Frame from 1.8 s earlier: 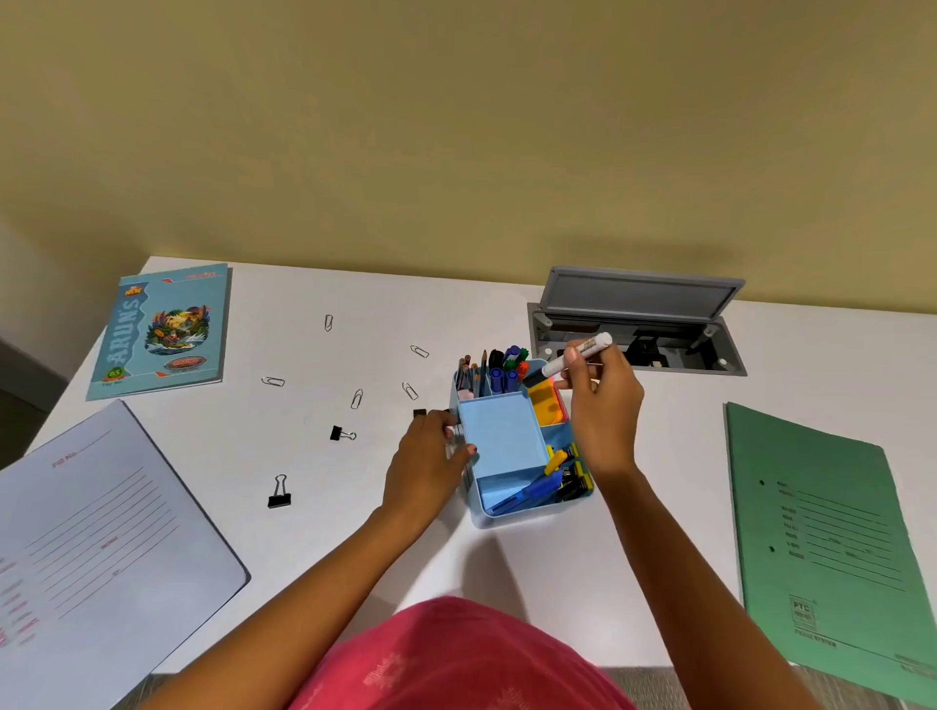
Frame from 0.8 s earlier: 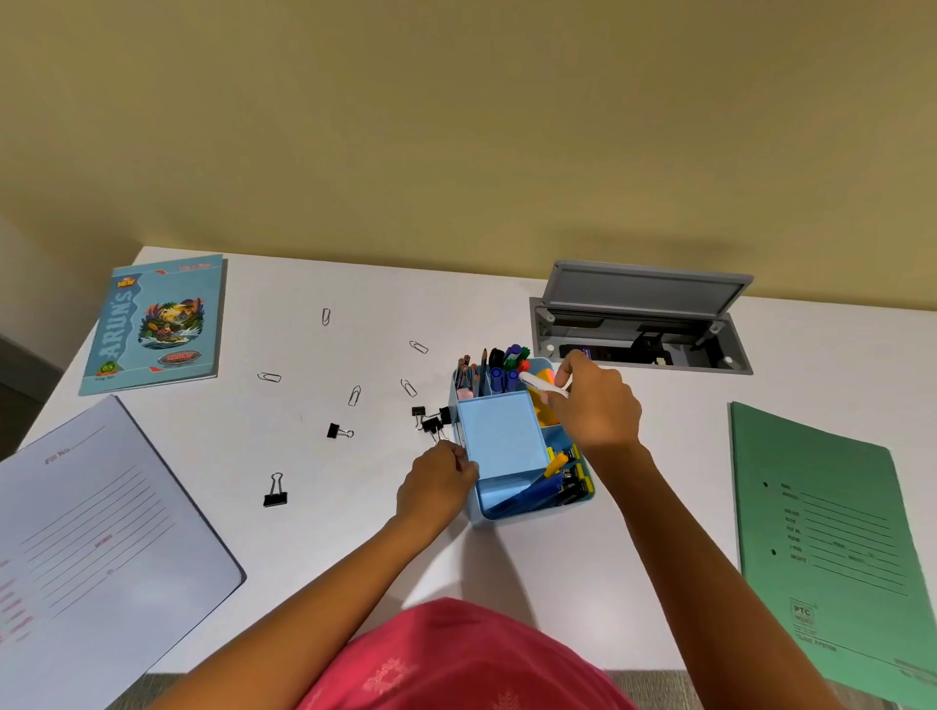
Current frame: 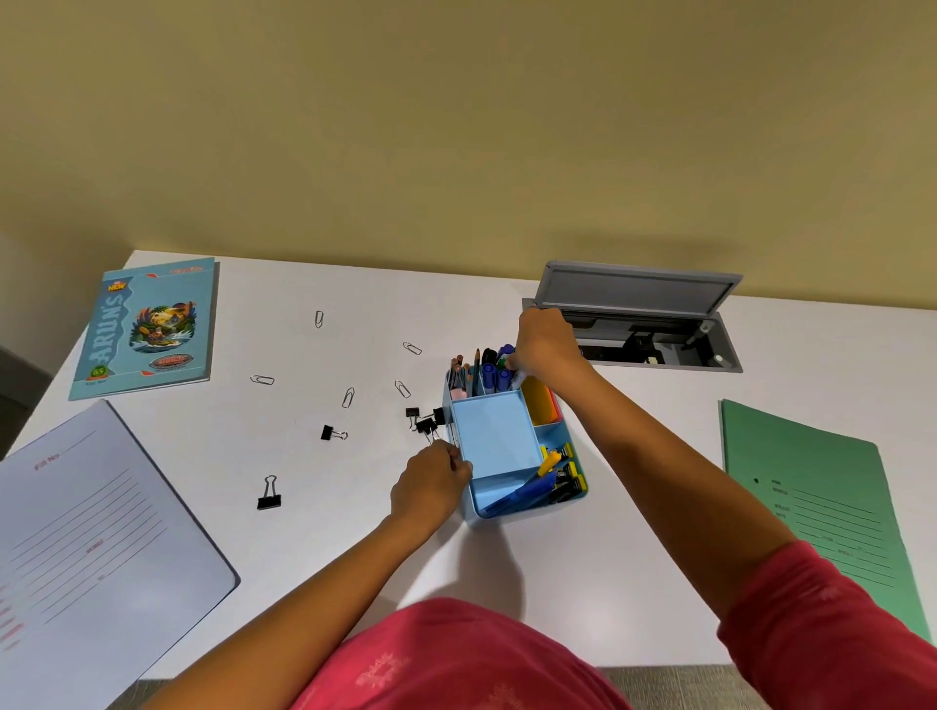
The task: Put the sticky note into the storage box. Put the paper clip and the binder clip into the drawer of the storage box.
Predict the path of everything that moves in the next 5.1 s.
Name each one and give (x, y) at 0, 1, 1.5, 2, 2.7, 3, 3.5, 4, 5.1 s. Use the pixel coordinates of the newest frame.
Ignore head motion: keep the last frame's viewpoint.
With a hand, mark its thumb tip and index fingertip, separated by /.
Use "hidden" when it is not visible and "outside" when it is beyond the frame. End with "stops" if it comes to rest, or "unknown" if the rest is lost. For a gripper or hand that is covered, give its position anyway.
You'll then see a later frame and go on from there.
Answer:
blue storage box: (512, 436) (511, 438) (510, 439) (509, 439) (534, 429) (558, 421) stops
clear plastic drawer: hidden hidden hidden hidden (496, 463) (496, 463) (557, 464) (557, 467) (554, 491)
left hand: (465, 458)/(456, 455) (465, 458)/(456, 456) (466, 461)/(456, 458) (461, 467)/(461, 467) (422, 498)/(434, 497) (445, 492)/(451, 478) (479, 483)/(497, 432) (451, 490)/(498, 431) (332, 517)/(344, 498)
right hand: (514, 364)/(528, 340) (489, 338)/(486, 352) (485, 356)/(494, 362) (508, 392)/(506, 383) (533, 495)/(516, 469) (612, 486)/(582, 463) (541, 500)/(548, 475) (532, 485)/(544, 464) (432, 489)/(427, 481)

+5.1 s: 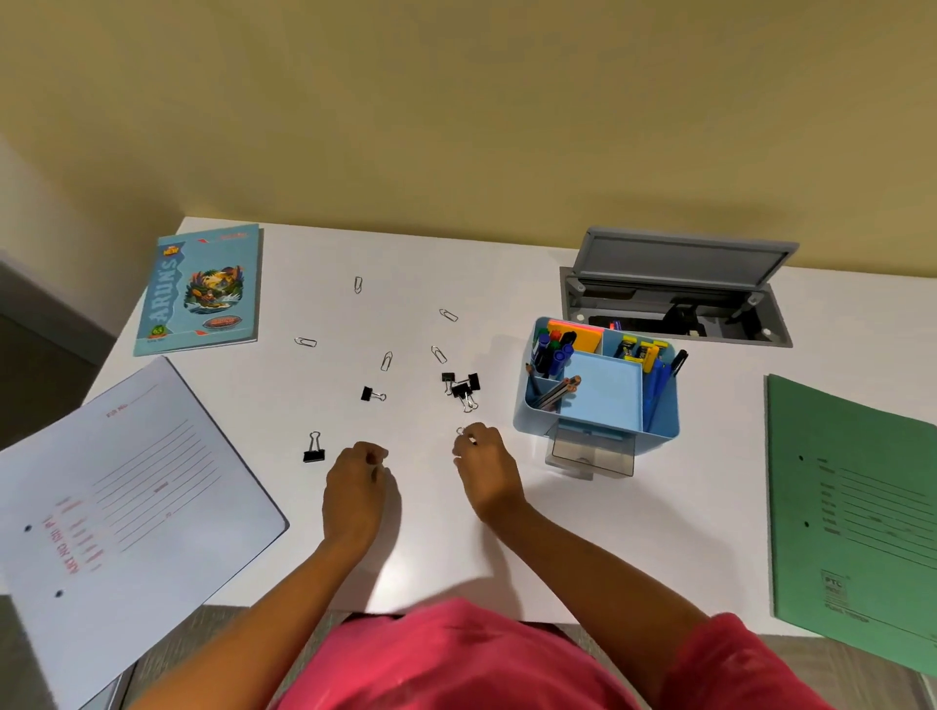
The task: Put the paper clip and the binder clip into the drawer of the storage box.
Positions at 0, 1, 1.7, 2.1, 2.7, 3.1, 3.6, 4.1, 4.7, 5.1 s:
black binder clip: (313, 451) (317, 448) (455, 421) (572, 439) (565, 446) (561, 451) (561, 451) hidden hidden hidden
black binder clip: (372, 394) (372, 394) (372, 394) (372, 394) (372, 394) (379, 401) (388, 410) (391, 426) (432, 431) (557, 439)
black binder clip: (468, 438) (579, 454) (584, 449) (584, 449) (584, 449) (584, 449) (584, 449) hidden hidden hidden
black binder clip: (464, 388) (464, 388) (464, 388) (464, 388) (464, 388) (469, 403) (476, 423) (532, 430) hidden hidden
black binder clip: (458, 392) (458, 392) (458, 392) (458, 392) (458, 392) (458, 392) (458, 392) (458, 392) (458, 392) (576, 440)
left hand: (372, 472)/(384, 454) (352, 461)/(291, 465) (452, 436)/(445, 419) (571, 432)/(561, 418) (471, 430)/(475, 415) (366, 433)/(382, 406) (376, 436)/(387, 416) (379, 445)/(384, 429) (424, 438)/(430, 424) (553, 437)/(554, 429)
right hand: (467, 450)/(462, 443) (592, 454)/(589, 450) (606, 435)/(609, 432) (638, 463)/(643, 457) (529, 443)/(522, 428) (475, 410)/(456, 370) (496, 462)/(471, 445) (540, 434)/(539, 426) (602, 441)/(603, 437) (646, 459)/(645, 448)

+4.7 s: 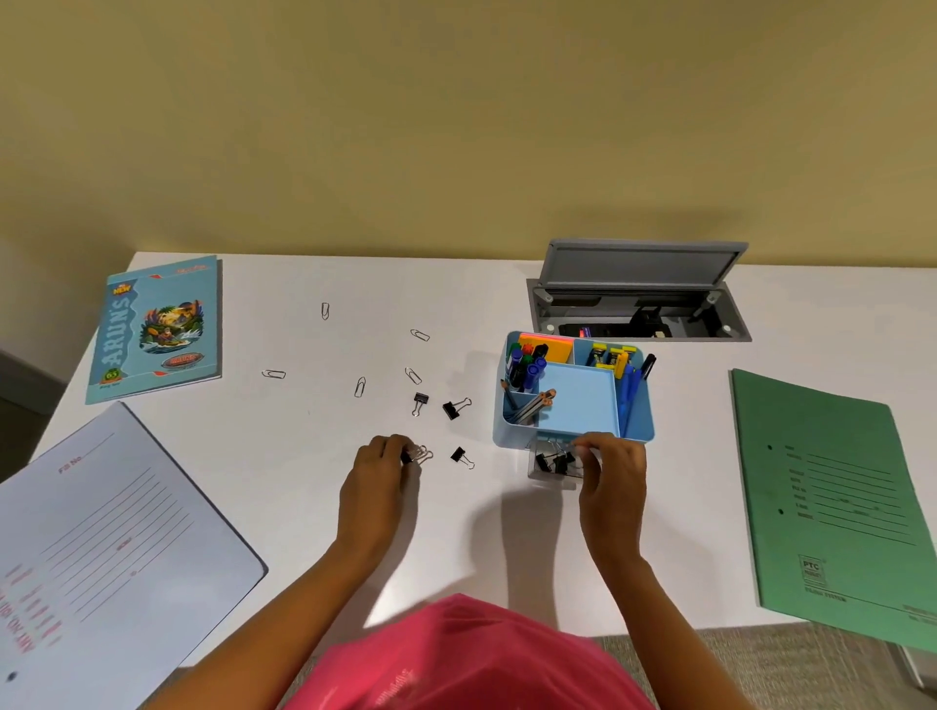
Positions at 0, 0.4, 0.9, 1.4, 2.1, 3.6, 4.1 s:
black binder clip: (411, 457) (538, 454) hidden hidden hidden hidden hidden
black binder clip: (454, 408) (454, 408) (454, 408) (454, 408) (451, 444) (596, 460) (596, 460)
black binder clip: (460, 455) (561, 465) hidden hidden hidden hidden hidden
left hand: (404, 464)/(409, 449) (533, 452)/(533, 443) (526, 469)/(524, 459) (392, 459)/(410, 420) (374, 496)/(395, 461) (546, 454)/(555, 443) (521, 464)/(529, 446)
right hand: (582, 451)/(582, 447) (626, 465)/(624, 455) (626, 479)/(627, 471) (458, 470)/(438, 444) (460, 472)/(449, 468) (624, 495)/(615, 475) (620, 503)/(608, 488)

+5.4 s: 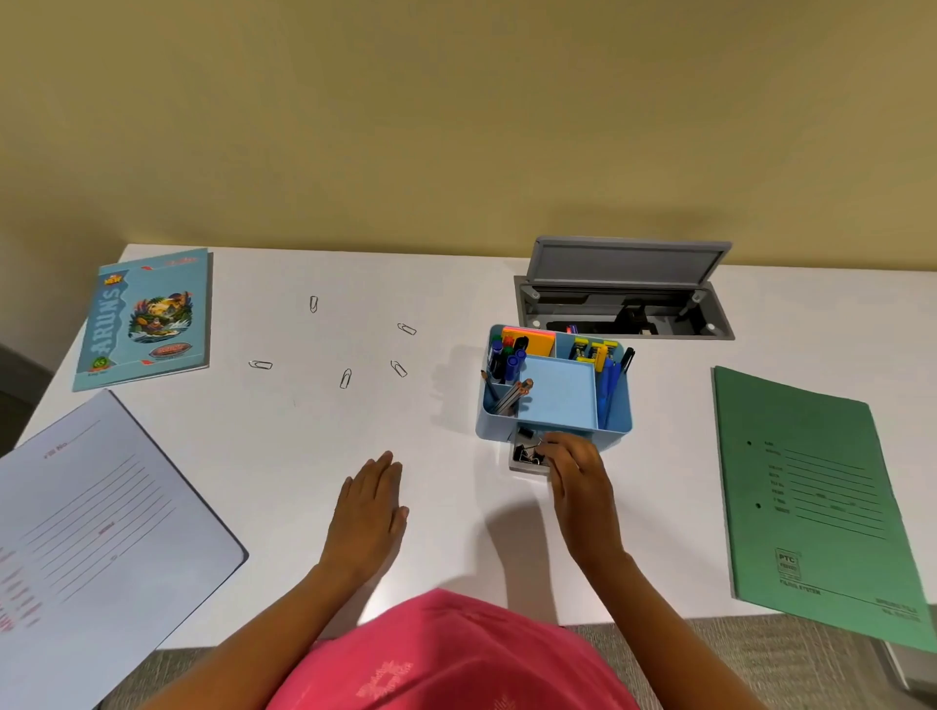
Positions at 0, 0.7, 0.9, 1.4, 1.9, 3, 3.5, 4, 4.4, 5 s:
clear plastic drawer: (540, 457) (554, 447) (555, 437) (549, 429) (545, 416) (545, 416) (545, 416) (545, 416) hidden hidden
clear plastic drawer: hidden hidden hidden (546, 441) (547, 441) (539, 430) (538, 432) (527, 451) stops
metal paper clip: (261, 365) (261, 365) (261, 365) (261, 365) (261, 365) (261, 365) (261, 365) (261, 365) (261, 365) (310, 361)
left hand: (401, 507)/(395, 473) (488, 405)/(486, 403) (486, 405)/(482, 396) (485, 407)/(479, 403) (484, 407)/(481, 411) (480, 388)/(473, 401) (479, 386)/(472, 399) (467, 389)/(460, 415) (332, 404)/(332, 402) (298, 388)/(266, 361)
right hand: (556, 469)/(545, 447) (554, 464)/(597, 460) (553, 448)/(601, 444) (545, 449)/(576, 453) (523, 459)/(525, 443) (532, 446)/(534, 436) (528, 451)/(535, 441) (514, 495)/(511, 490) (418, 418)/(404, 410) (398, 354)/(406, 324)

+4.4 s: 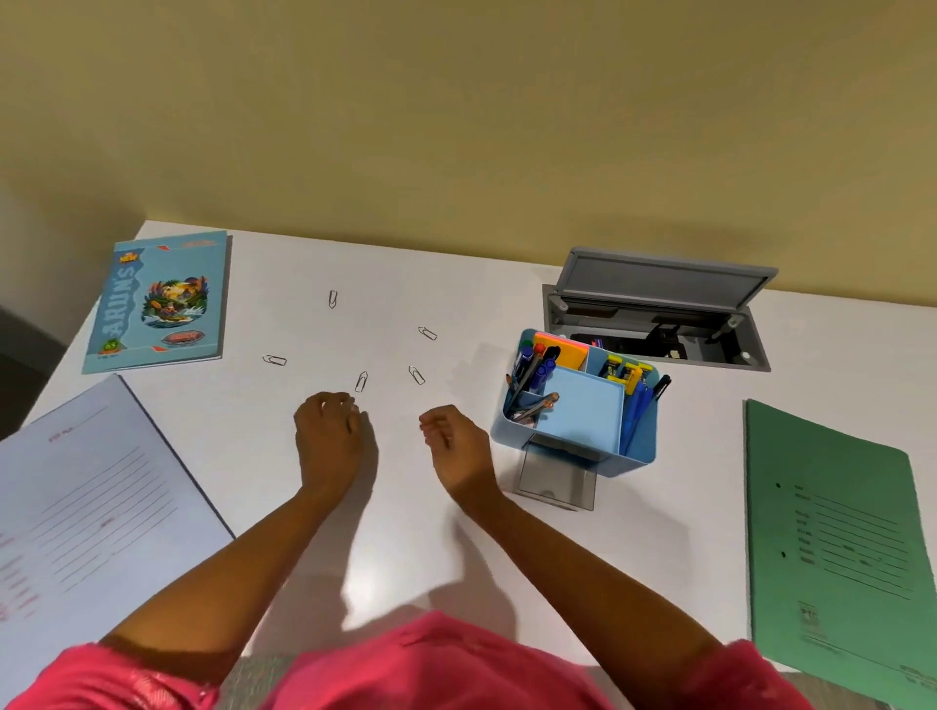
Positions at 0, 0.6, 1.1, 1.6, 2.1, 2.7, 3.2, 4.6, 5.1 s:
metal paper clip: (427, 332) (427, 332) (427, 332) (427, 332) (427, 332) (427, 332) (427, 332) (427, 332) (462, 488)
metal paper clip: (275, 360) (328, 361) (367, 362) hidden hidden hidden (428, 481) stops
metal paper clip: (362, 381) (362, 381) (362, 381) (362, 381) (362, 381) (362, 381) (362, 381) (399, 494) (388, 501)
metal paper clip: (416, 375) hidden hidden hidden hidden hidden (460, 503) (548, 487) (548, 487)
left hand: (348, 410)/(347, 406) (313, 387)/(282, 355) (346, 343)/(345, 311) (372, 358)/(359, 325) (384, 436)/(382, 395) (425, 512)/(429, 464) (402, 533)/(372, 483) (378, 520)/(376, 514) (367, 517)/(366, 517)
right hand: (437, 434)/(422, 425) (418, 360)/(428, 329) (391, 387)/(386, 349) (391, 392)/(385, 356) (405, 444)/(393, 412) (462, 524)/(452, 511) (472, 541)/(476, 527) (470, 493)/(474, 484) (481, 499)/(479, 502)

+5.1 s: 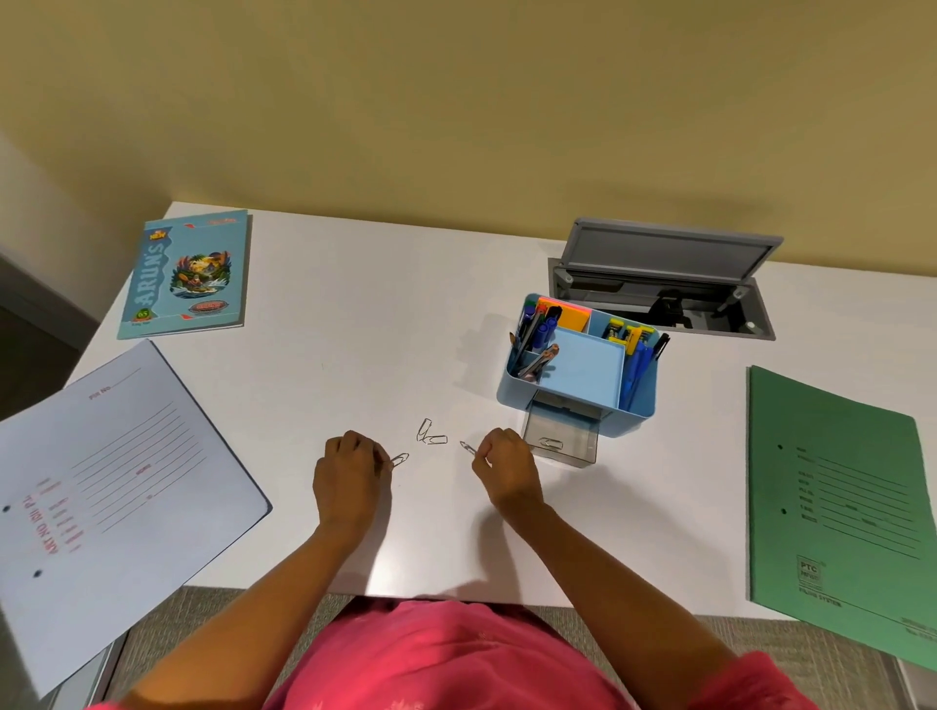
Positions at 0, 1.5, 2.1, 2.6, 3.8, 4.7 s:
metal paper clip: (436, 439) (436, 439) (436, 439) (448, 468) hidden hidden
metal paper clip: (398, 460) (536, 425) (536, 425) (536, 425) (536, 425) hidden
left hand: (378, 471)/(377, 471) (493, 413)/(493, 413) (378, 430)/(387, 435) (395, 428)/(409, 430) (424, 452)/(419, 454) (519, 391)/(511, 390)
right hand: (485, 455)/(484, 459) (596, 486)/(595, 482) (447, 443)/(446, 428) (474, 481)/(467, 474) (588, 467)/(593, 464) (597, 497)/(598, 490)

